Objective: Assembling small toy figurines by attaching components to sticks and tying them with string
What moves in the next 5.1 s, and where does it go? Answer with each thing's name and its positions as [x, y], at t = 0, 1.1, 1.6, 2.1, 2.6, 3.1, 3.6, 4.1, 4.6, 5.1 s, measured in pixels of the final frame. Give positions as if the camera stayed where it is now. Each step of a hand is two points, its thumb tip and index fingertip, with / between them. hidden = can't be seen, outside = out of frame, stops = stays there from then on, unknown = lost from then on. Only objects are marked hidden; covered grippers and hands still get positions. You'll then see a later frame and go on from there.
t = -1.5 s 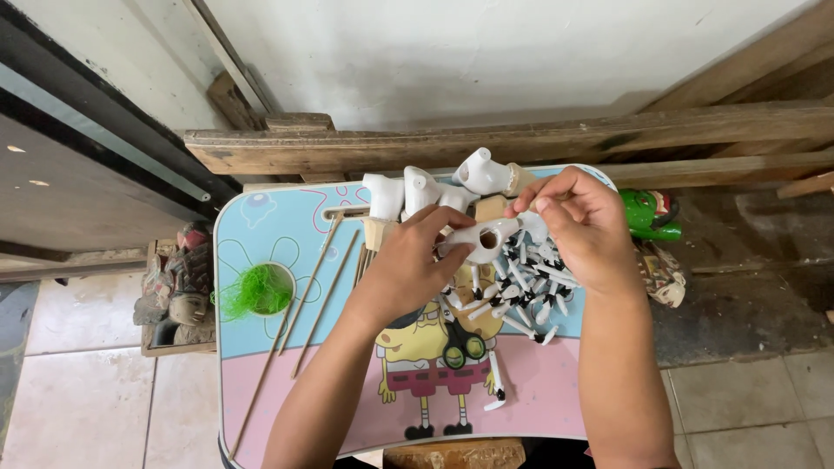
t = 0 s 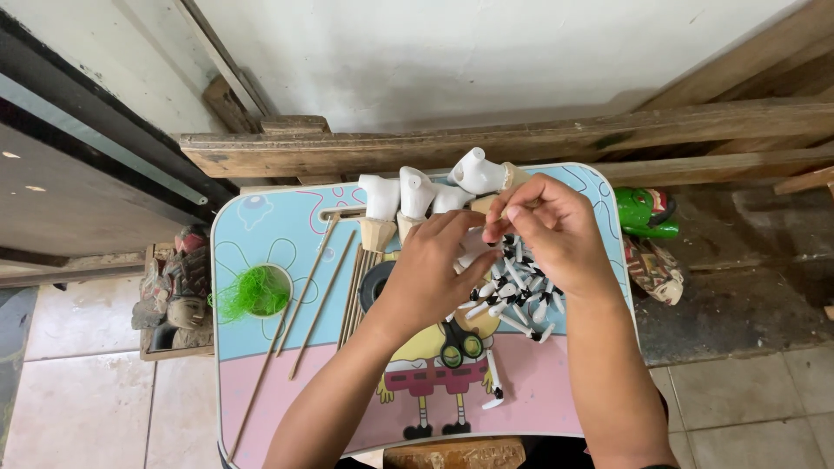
short white string: hidden [493, 214] [487, 220] [484, 226] [490, 227] [490, 230] [481, 232] [487, 230] [490, 227] [477, 218]
left hand: [493, 258]/[490, 226] [476, 235]/[474, 230] [472, 235]/[472, 231] [472, 237]/[472, 233] [473, 239]/[474, 235] [472, 239]/[474, 234] [472, 248]/[472, 240] [472, 241]/[473, 235] [473, 242]/[477, 233] [467, 235]/[467, 217]
right hand: [507, 213]/[506, 216] [514, 206]/[503, 201] [492, 227]/[476, 208] [495, 222]/[490, 210] [576, 162]/[577, 154] [509, 213]/[498, 188] [491, 228]/[488, 226] [505, 233]/[497, 225] [508, 223]/[497, 220] [491, 214]/[486, 211]

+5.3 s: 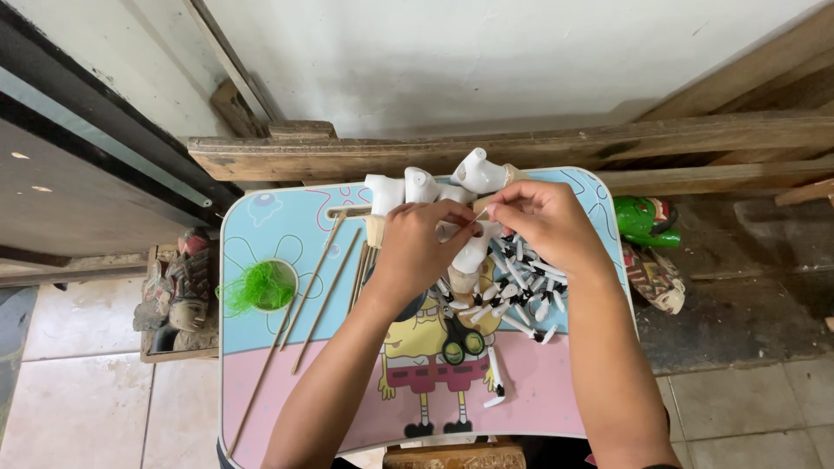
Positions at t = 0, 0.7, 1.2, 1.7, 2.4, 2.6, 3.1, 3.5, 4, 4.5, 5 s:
white figurine torso with wooden base: [469, 254] [469, 245] [469, 236] stops
short white string: [481, 214] [476, 206] [475, 200] [465, 204] [467, 201] [466, 202] [463, 203] stops
left hand: [472, 228]/[472, 217] [468, 217]/[469, 213] [464, 209]/[463, 208] [462, 209]/[463, 208] [461, 207]/[460, 207] [461, 207]/[461, 205] [458, 208]/[458, 206] [458, 209]/[455, 210] [458, 210]/[456, 204] [455, 210]/[457, 204] [452, 206]/[455, 204]
right hand: [492, 210]/[487, 208] [491, 204]/[485, 202] [489, 205]/[488, 198] [472, 211]/[471, 205] [471, 208]/[478, 192] [474, 207]/[476, 199] [468, 207]/[465, 198] [469, 208]/[463, 202] [470, 204]/[460, 203] [474, 208]/[462, 206] [469, 204]/[461, 199]

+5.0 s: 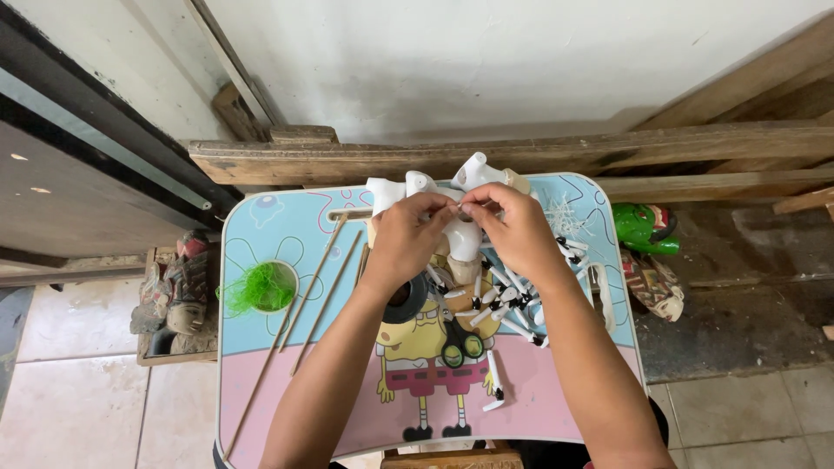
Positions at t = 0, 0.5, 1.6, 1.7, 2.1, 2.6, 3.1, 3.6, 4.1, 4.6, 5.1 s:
left hand: [453, 209]/[455, 206] [451, 208]/[453, 208] [463, 222]/[460, 206] [464, 220]/[460, 210] [461, 216]/[461, 210] stops

